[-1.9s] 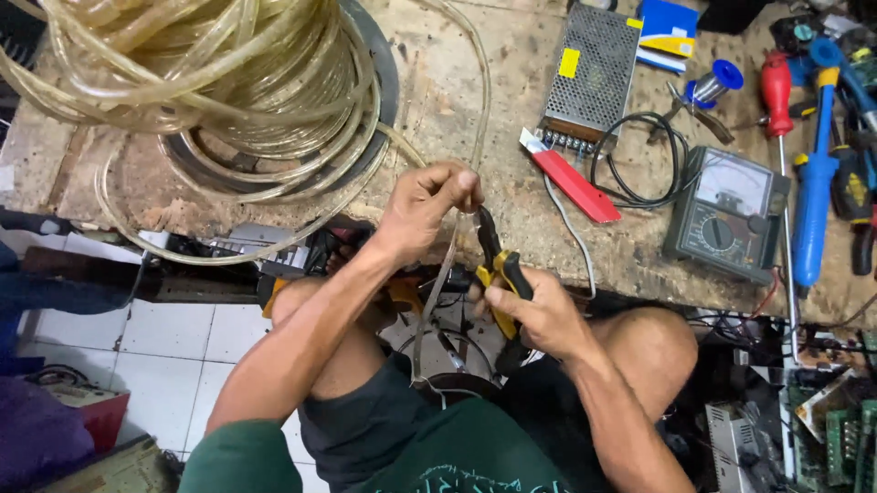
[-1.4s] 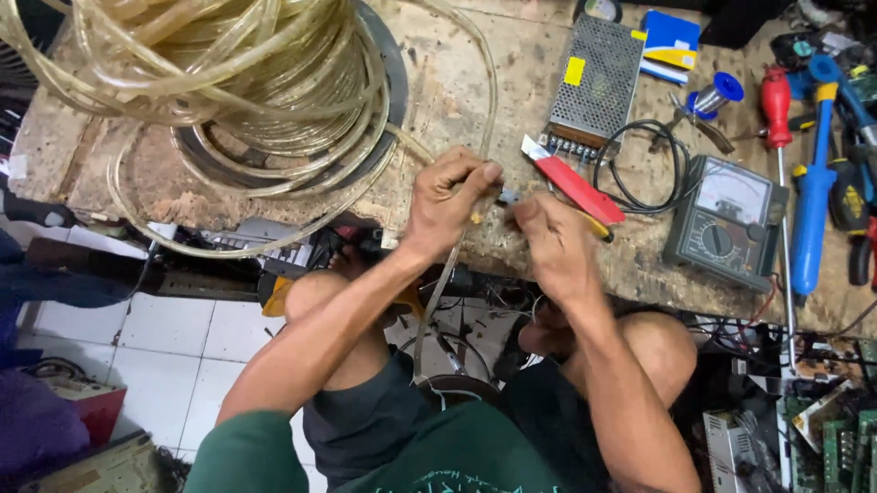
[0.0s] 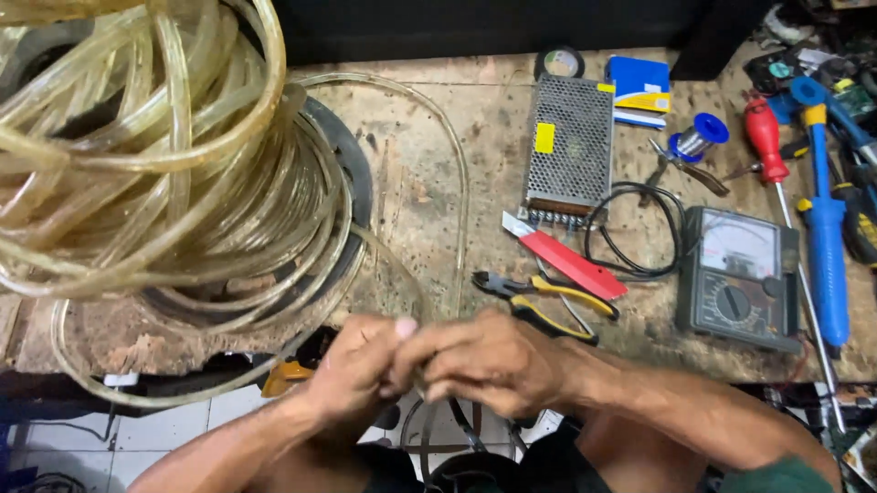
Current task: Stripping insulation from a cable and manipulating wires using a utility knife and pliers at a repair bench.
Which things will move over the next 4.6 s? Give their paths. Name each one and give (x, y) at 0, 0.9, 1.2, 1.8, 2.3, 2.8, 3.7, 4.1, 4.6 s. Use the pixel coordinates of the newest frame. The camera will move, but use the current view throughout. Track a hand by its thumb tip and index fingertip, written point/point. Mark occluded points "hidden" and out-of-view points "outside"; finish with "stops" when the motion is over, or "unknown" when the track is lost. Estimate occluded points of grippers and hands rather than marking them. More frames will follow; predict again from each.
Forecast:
clear yellowish cable: (418, 315) (422, 325) (430, 324) (450, 278) (443, 281) (437, 285) (440, 301) (446, 303) (447, 306)
left hand: (410, 332)/(395, 382) (358, 326)/(374, 366) (388, 348)/(376, 390) (435, 300)/(418, 332) (459, 288)/(470, 298) (481, 297)/(474, 310) (482, 329)/(495, 309) (484, 332)/(493, 312) (482, 339)/(465, 329)
right hand: (427, 394)/(424, 393) (427, 389)/(409, 369) (437, 403)/(436, 401) (459, 334)/(465, 349) (473, 320)/(477, 319) (499, 305)/(505, 297) (507, 291)/(509, 298) (513, 296)/(507, 290) (499, 319)/(502, 310)

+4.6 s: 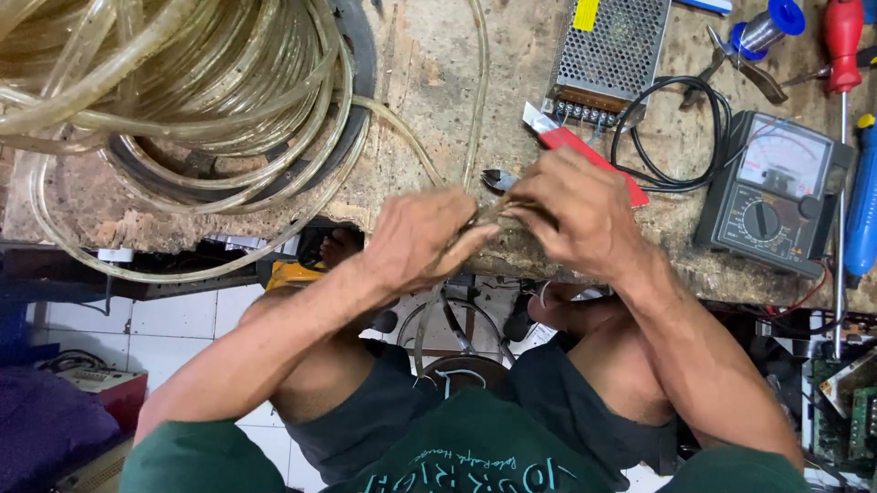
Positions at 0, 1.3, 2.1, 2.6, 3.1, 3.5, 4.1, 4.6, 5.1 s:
clear yellowish cable: (452, 196) (435, 188) (427, 209) (439, 204) (447, 164) (446, 205) (441, 219) stops
left hand: (486, 233)/(469, 225) (412, 240)/(385, 266) (385, 251)/(374, 281) (398, 238)/(375, 259) (465, 248)/(470, 200) (471, 255)/(463, 229) (463, 248)/(456, 238) (469, 247)/(470, 232) (455, 247)/(461, 238)
right hand: (507, 211)/(511, 203) (438, 223)/(439, 199) (438, 258)/(423, 272) (441, 230)/(427, 245) (485, 196)/(477, 195) (513, 210)/(507, 205) (514, 219)/(512, 221) (517, 235)/(520, 234) (524, 229)/(521, 221)

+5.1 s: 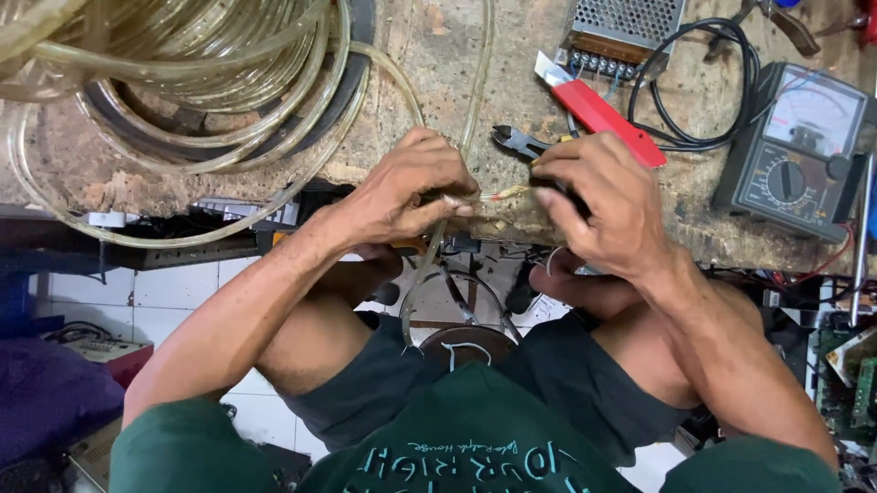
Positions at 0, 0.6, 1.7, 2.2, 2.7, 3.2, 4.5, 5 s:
red utility knife: (603, 114) (603, 114) (603, 114) (603, 114) (603, 114) (603, 114) (622, 84) (552, 206)
clear yellowish cable: (445, 178) (438, 172) (444, 181) (474, 189) (479, 195) (473, 193) (486, 183) (489, 183)
left hand: (462, 210)/(468, 201) (466, 223)/(460, 214) (458, 203)/(468, 183) (481, 181)/(489, 164) (463, 162)/(486, 168) (460, 189)/(442, 168) (481, 170)/(464, 156) (478, 170)/(461, 161)
right hand: (536, 190)/(532, 182) (512, 192)/(515, 194) (504, 215)/(516, 226) (536, 208)/(551, 223) (525, 203)/(532, 189) (523, 221)/(538, 229) (631, 107)/(638, 67) (540, 232)/(537, 175)

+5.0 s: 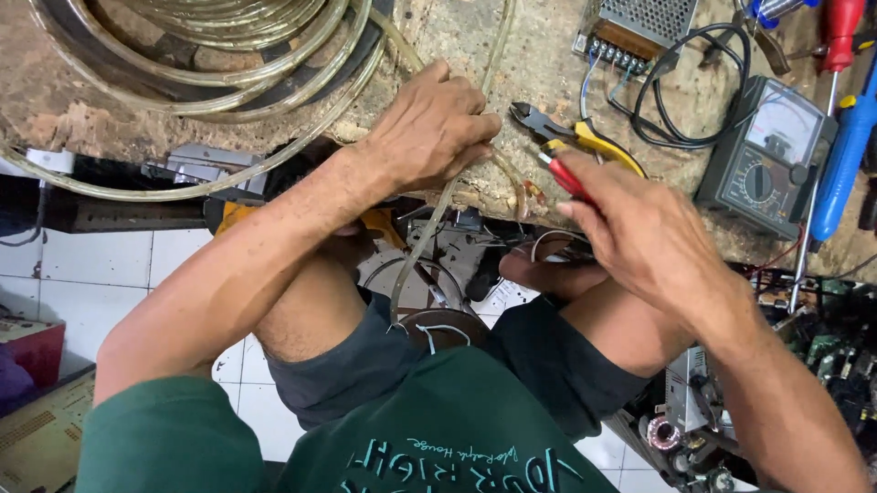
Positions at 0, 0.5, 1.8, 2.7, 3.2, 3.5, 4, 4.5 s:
red utility knife: (575, 183) (549, 198) (566, 206) (547, 222) (610, 108) (619, 122) stops
clear yellowish cable: (499, 160) (498, 162) (503, 163) (499, 162) (509, 144) (522, 132) (532, 112) (507, 13)
left hand: (490, 145)/(473, 134) (489, 151)/(480, 130) (497, 147)/(483, 126) (492, 148)/(485, 127) (502, 143)/(494, 123) (509, 123)/(514, 109) (506, 169)/(542, 90) (481, 132)/(540, 47)
right hand: (563, 208)/(563, 152) (552, 216)/(544, 163) (512, 255)/(538, 168) (544, 246)/(546, 185) (625, 133)/(628, 96) (549, 185)/(549, 159) (533, 172)/(532, 126) (490, 95)/(481, 84)

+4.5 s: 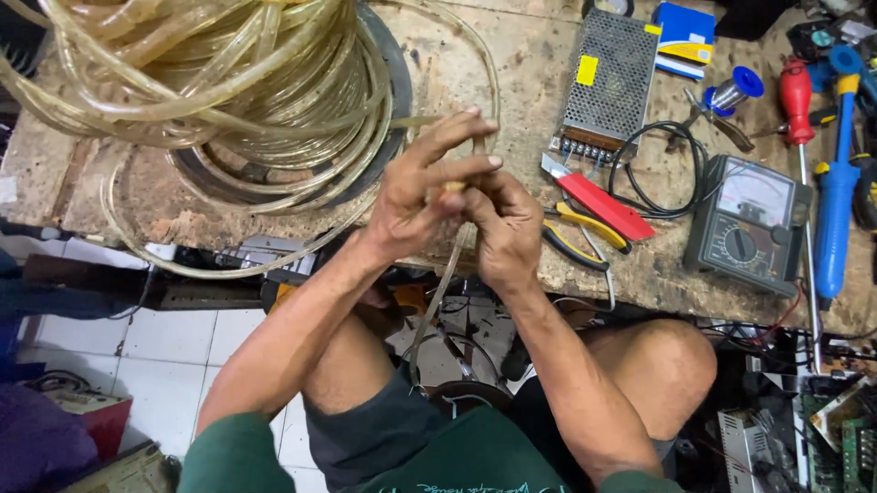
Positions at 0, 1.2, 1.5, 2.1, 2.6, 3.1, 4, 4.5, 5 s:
clear yellowish cable: (473, 137) (467, 159) (457, 145) (449, 177) (454, 139) (458, 170) (492, 184) (483, 217) (484, 225)
left hand: (454, 214)/(496, 156) (405, 174)/(438, 199) (376, 171)/(405, 201) (412, 197)/(402, 243) (387, 194)/(418, 186) (407, 185)/(410, 236) (475, 243)/(489, 243) (475, 229)/(484, 205) (489, 235)/(481, 228)
right hand: (472, 188)/(465, 181) (431, 231)/(415, 226) (424, 218)/(420, 230) (464, 247)/(487, 252) (454, 177)/(436, 192) unknown

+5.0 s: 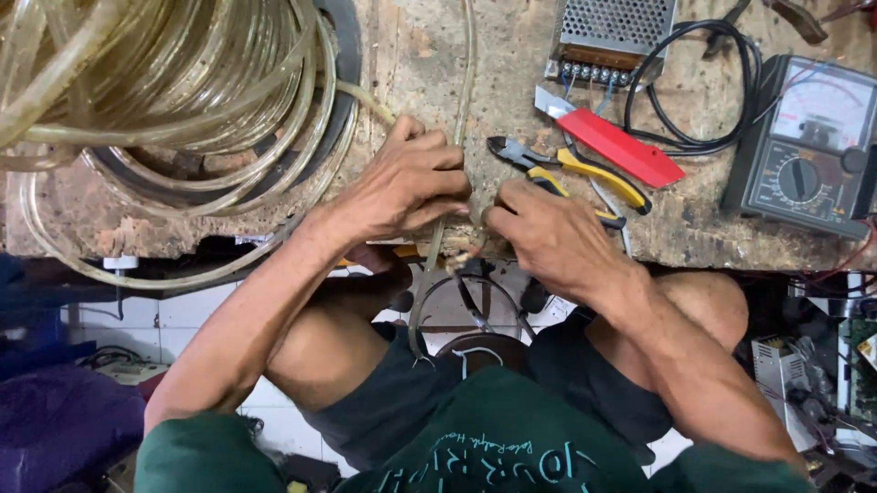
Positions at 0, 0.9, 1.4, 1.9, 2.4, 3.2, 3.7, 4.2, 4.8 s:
red utility knife: (612, 140) (612, 140) (612, 140) (612, 140) (612, 140) (584, 114) (594, 105) (575, 171) (559, 166)
clear yellowish cable: (463, 192) (483, 214) (473, 179) (459, 196) (460, 199) (458, 192) (455, 190) (454, 186) (455, 182)
left hand: (470, 206)/(460, 196) (480, 196)/(455, 192) (496, 257)/(480, 206) (477, 271)/(472, 253) (472, 259)/(461, 247) (471, 253)/(458, 246) (474, 253)/(459, 241) (466, 266)/(456, 248) (466, 259)/(456, 249)
right hand: (497, 218)/(504, 228) (519, 209)/(509, 211) (508, 216)/(512, 211) (487, 236)/(500, 235) (481, 234)/(500, 240) (532, 187)/(547, 145) (593, 124)/(589, 90) (552, 211)/(510, 202) (530, 211)/(493, 205)

